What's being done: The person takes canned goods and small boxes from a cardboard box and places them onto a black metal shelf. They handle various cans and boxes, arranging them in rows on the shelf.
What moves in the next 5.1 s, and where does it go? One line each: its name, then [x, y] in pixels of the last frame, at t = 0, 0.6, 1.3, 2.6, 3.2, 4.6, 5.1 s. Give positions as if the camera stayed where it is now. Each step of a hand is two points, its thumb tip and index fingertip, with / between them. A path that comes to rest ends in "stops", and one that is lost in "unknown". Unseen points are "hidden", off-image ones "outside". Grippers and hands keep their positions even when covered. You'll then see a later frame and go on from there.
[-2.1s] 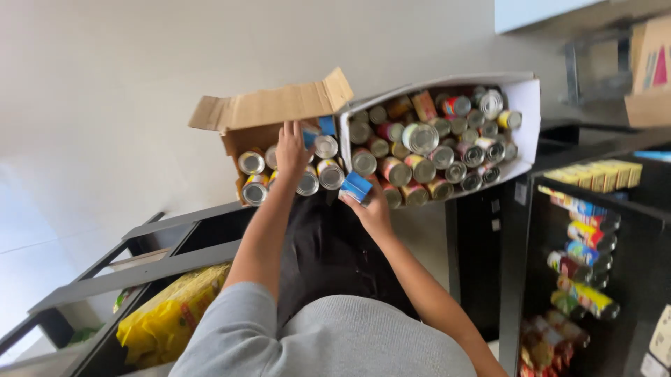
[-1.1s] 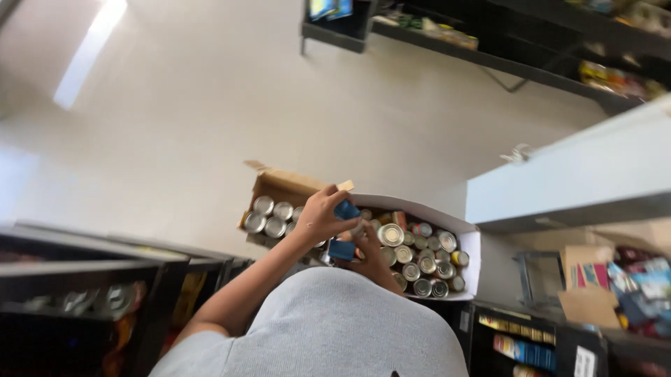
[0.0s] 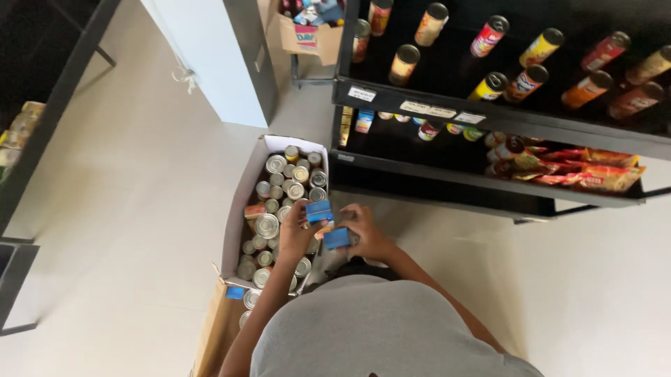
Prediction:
small blue carton: [337, 239] [391, 166] [369, 125] hidden hidden [434, 93] [434, 93]
small blue carton: [319, 213] [349, 187] [353, 171] [366, 140] [350, 152] stops
small blue carton: [236, 292] [236, 292] [236, 292] [236, 292] [236, 292] [236, 292] [251, 292]
left hand: [327, 222]/[312, 205] [360, 185]/[349, 169] [360, 164]/[353, 146] [366, 168]/[360, 157] [366, 168]/[362, 160] [270, 305]/[262, 303] [268, 292]/[265, 288]
right hand: [338, 255]/[336, 230] [386, 176]/[391, 163] [370, 128]/[373, 123] [369, 137]/[377, 128] [359, 146]/[366, 135] [282, 240]/[273, 239] [265, 284]/[255, 284]

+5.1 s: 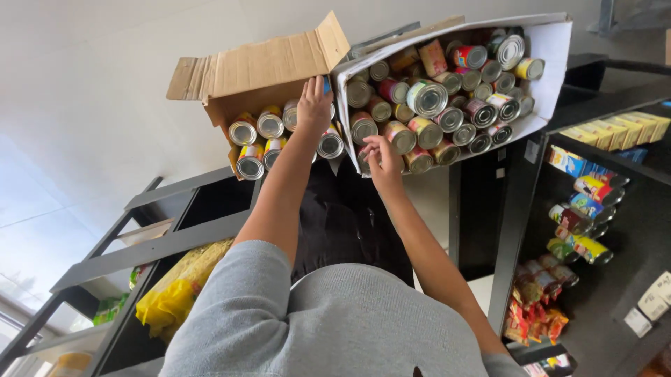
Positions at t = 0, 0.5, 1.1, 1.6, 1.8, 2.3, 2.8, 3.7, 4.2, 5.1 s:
small blue carton: [325, 85] [324, 97] [364, 141] [437, 167] [480, 157] [498, 149] [479, 113] [535, 82] stops
left hand: [329, 104]/[330, 93] [336, 119]/[324, 107] [404, 243]/[407, 200] [486, 233]/[515, 223] [532, 224]/[553, 211] [560, 224]/[579, 211] [525, 212]/[531, 202] [505, 207]/[503, 201] [471, 200]/[467, 195] [337, 162]/[337, 154]
right hand: [370, 152]/[366, 139] [371, 148]/[368, 134] [369, 166]/[396, 147] [479, 229]/[503, 225] [529, 234]/[545, 230] [553, 217]/[570, 220] [521, 175]/[537, 176] [520, 165]/[526, 157] [510, 165]/[535, 163] [404, 158]/[408, 147]

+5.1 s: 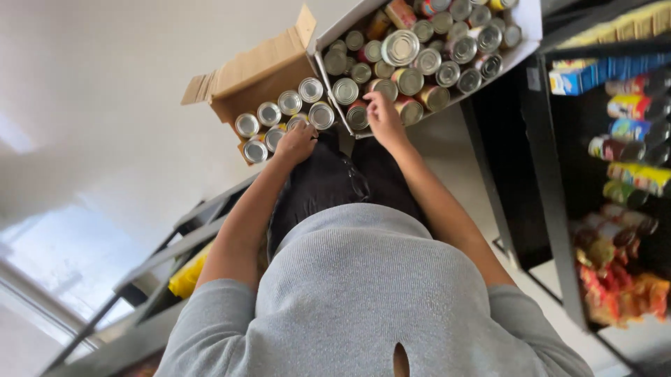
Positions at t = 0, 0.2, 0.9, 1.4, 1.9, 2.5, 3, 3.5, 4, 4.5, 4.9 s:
yellow and red can: [321, 116] [321, 116] [321, 116] [282, 116] [287, 130] [359, 109] [521, 137] [615, 132] [626, 133] [635, 127] [549, 84]
yellow and red can: [298, 125] [298, 125] [298, 125] [267, 131] [273, 146] [305, 120] [509, 137] [633, 123] outside outside [567, 82]
left hand: [316, 143]/[315, 135] [311, 141]/[311, 137] [295, 143]/[294, 133] [300, 168]/[277, 136] [295, 178]/[283, 149] [298, 126]/[289, 106] [466, 69]/[474, 105] [602, 93]/[590, 70] [628, 137]/[657, 91] [599, 130]/[603, 86] [500, 108]/[503, 59]
right hand: [369, 110]/[365, 97] [342, 129]/[336, 122] [342, 127]/[338, 124] [307, 140]/[291, 125] [303, 143]/[289, 140] [373, 110]/[375, 85] [555, 138]/[532, 127] [626, 141]/[614, 138] [639, 135]/[631, 143] [632, 133]/[650, 126] [536, 95]/[570, 68]

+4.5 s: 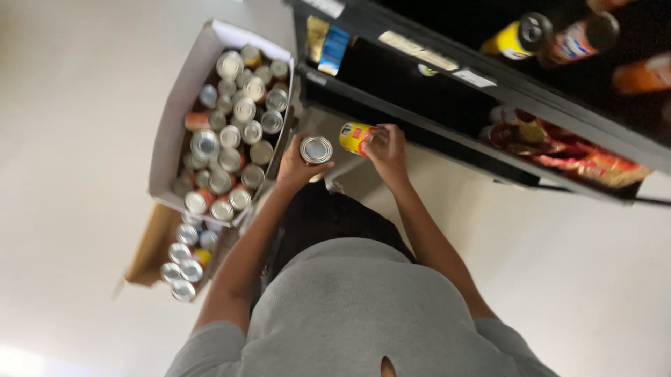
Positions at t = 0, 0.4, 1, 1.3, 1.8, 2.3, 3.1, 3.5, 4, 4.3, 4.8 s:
yellow and red can: [362, 139] [279, 167] [246, 146] [244, 124] [235, 104] [255, 86] stops
yellow and red can: [316, 151] [232, 192] [203, 163] [197, 137] [193, 105] [194, 102] [224, 95] [209, 99] [231, 75] stops
left hand: [332, 164]/[310, 137] [257, 201]/[224, 179] [224, 174]/[197, 150] [218, 148]/[190, 125] [211, 117]/[188, 89] [224, 132]/[196, 90] [241, 111]/[216, 84] [250, 117]/[217, 93] [349, 9]/outside outside outside
right hand: [364, 144]/[377, 128] [272, 176]/[268, 151] [235, 158]/[219, 129] [230, 131]/[219, 102] [223, 114]/[212, 79] [238, 120]/[235, 83] [260, 118]/[246, 90] [268, 122]/[261, 97] [366, 22]/[370, 7] outside outside

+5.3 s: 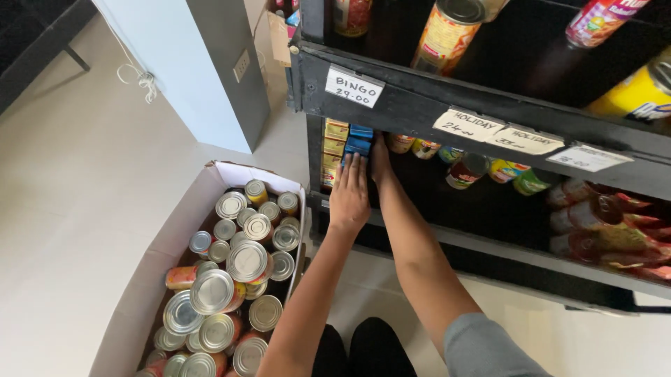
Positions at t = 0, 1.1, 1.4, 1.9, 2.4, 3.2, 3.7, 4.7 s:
yellow and red can: [250, 263] [250, 263] [250, 263] [250, 263] [250, 263] [362, 263] [376, 212] [381, 205]
yellow and red can: [216, 293] [216, 293] [216, 293] [216, 293] [216, 293] [257, 310] [308, 285] [345, 261]
left hand: [363, 188]/[359, 157] [344, 203]/[349, 203] [348, 213]/[356, 207] [349, 259]/[350, 255] [234, 329]/[194, 315] [272, 321]/[251, 292] [319, 299]/[308, 262] [352, 277]/[341, 241]
right hand: [380, 129]/[368, 126] [355, 204]/[363, 204] [349, 209]/[369, 203] [350, 214]/[365, 209] [259, 308]/[260, 268] [351, 268]/[379, 260] [363, 214]/[389, 202] [382, 243]/[377, 223]

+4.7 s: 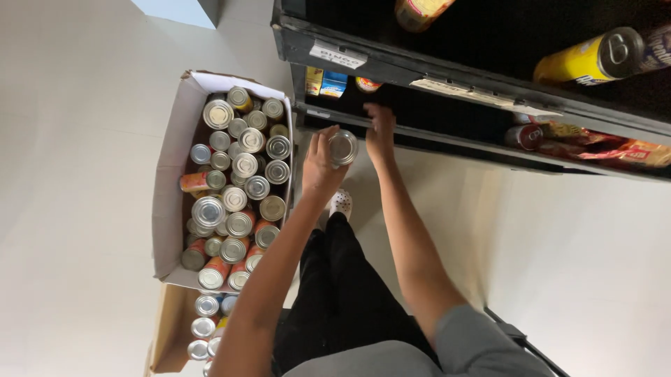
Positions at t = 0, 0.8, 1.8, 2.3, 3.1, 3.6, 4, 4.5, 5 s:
yellow and red can: [341, 148] [376, 101] [310, 91] stops
yellow and red can: [217, 335] [217, 335] [217, 335] [217, 335] [197, 332] [179, 335] [226, 280] [333, 239] [351, 209]
yellow and red can: [204, 364] [204, 364] [204, 364] [204, 364] [197, 349] [166, 363] [114, 331] [250, 257] [278, 206]
left hand: [349, 162]/[335, 128] [351, 161]/[345, 137] [277, 292]/[273, 280] [208, 353]/[193, 349] [213, 338]/[192, 346] [181, 358]/[157, 361] [127, 325]/[100, 335] [232, 258]/[227, 242] [281, 214]/[255, 199]
right hand: [373, 126]/[367, 106] [360, 108]/[383, 96] [286, 277]/[274, 261] [199, 311]/[181, 313] [208, 346]/[186, 344] [184, 341]/[164, 326] [228, 279]/[230, 263] [359, 238]/[343, 235] [369, 215]/[372, 204]

